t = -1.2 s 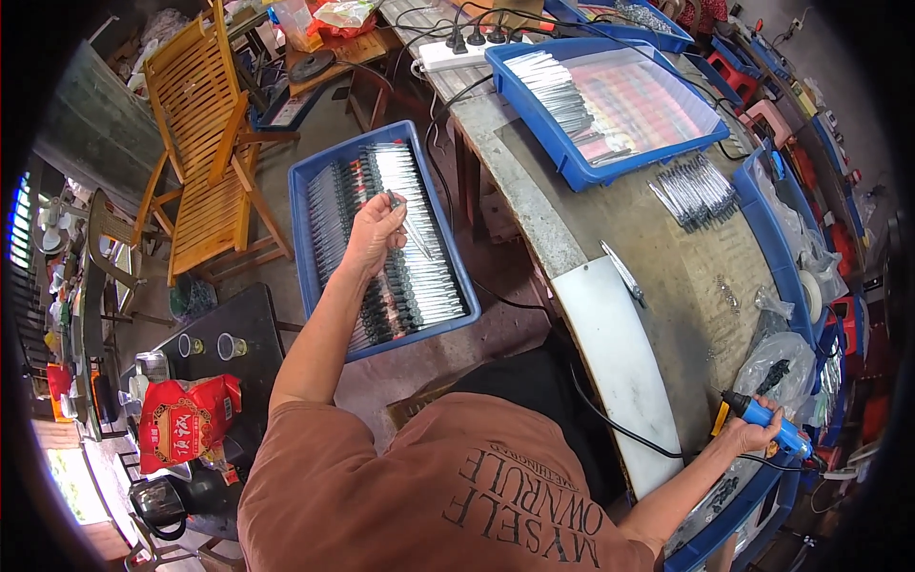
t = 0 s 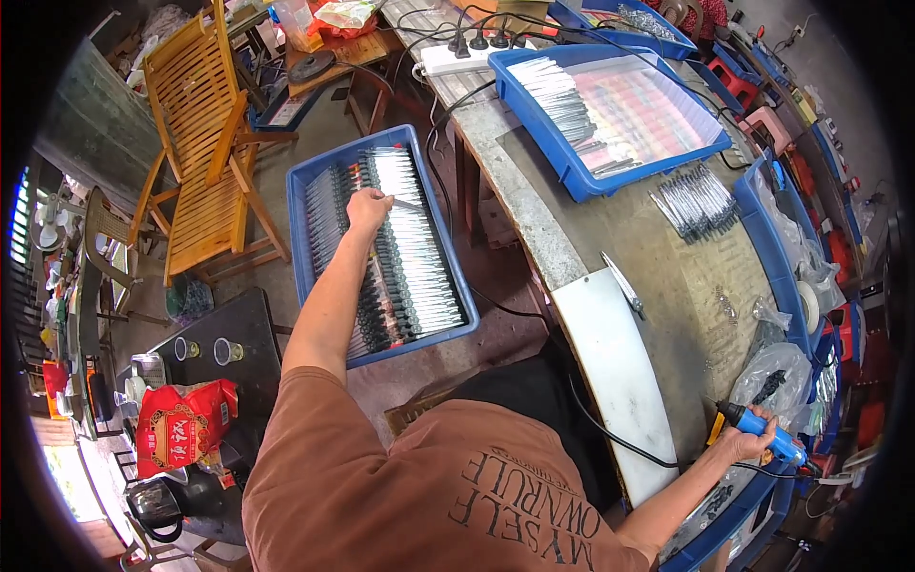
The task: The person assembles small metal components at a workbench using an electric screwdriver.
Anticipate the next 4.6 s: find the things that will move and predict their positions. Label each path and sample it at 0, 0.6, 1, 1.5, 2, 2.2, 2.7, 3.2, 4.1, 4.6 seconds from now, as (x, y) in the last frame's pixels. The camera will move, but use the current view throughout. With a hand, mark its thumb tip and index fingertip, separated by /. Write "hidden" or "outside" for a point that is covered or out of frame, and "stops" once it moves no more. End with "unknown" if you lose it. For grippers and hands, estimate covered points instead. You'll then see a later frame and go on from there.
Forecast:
metal drawing compass with black head: (623, 285) (623, 285) (623, 285) (619, 293) (624, 230) (590, 240) (511, 246) (463, 239) (423, 222) (387, 197)
left hand: (393, 198)/(385, 200) (385, 208)/(375, 208) (420, 201)/(415, 191) (622, 292)/(632, 283) (641, 239)/(646, 224) (617, 224)/(615, 194) (525, 230)/(524, 204) (468, 220)/(466, 202) (417, 201)/(415, 198) (378, 183)/(378, 187)

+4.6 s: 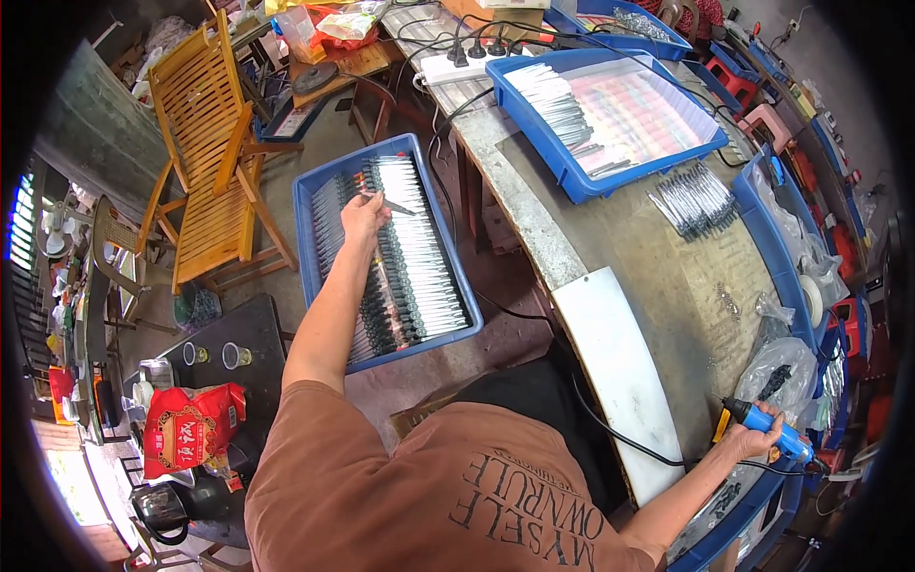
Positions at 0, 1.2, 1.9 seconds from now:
left hand: (382, 191)/(382, 195) (385, 211)/(381, 208) (488, 240)/(491, 226)

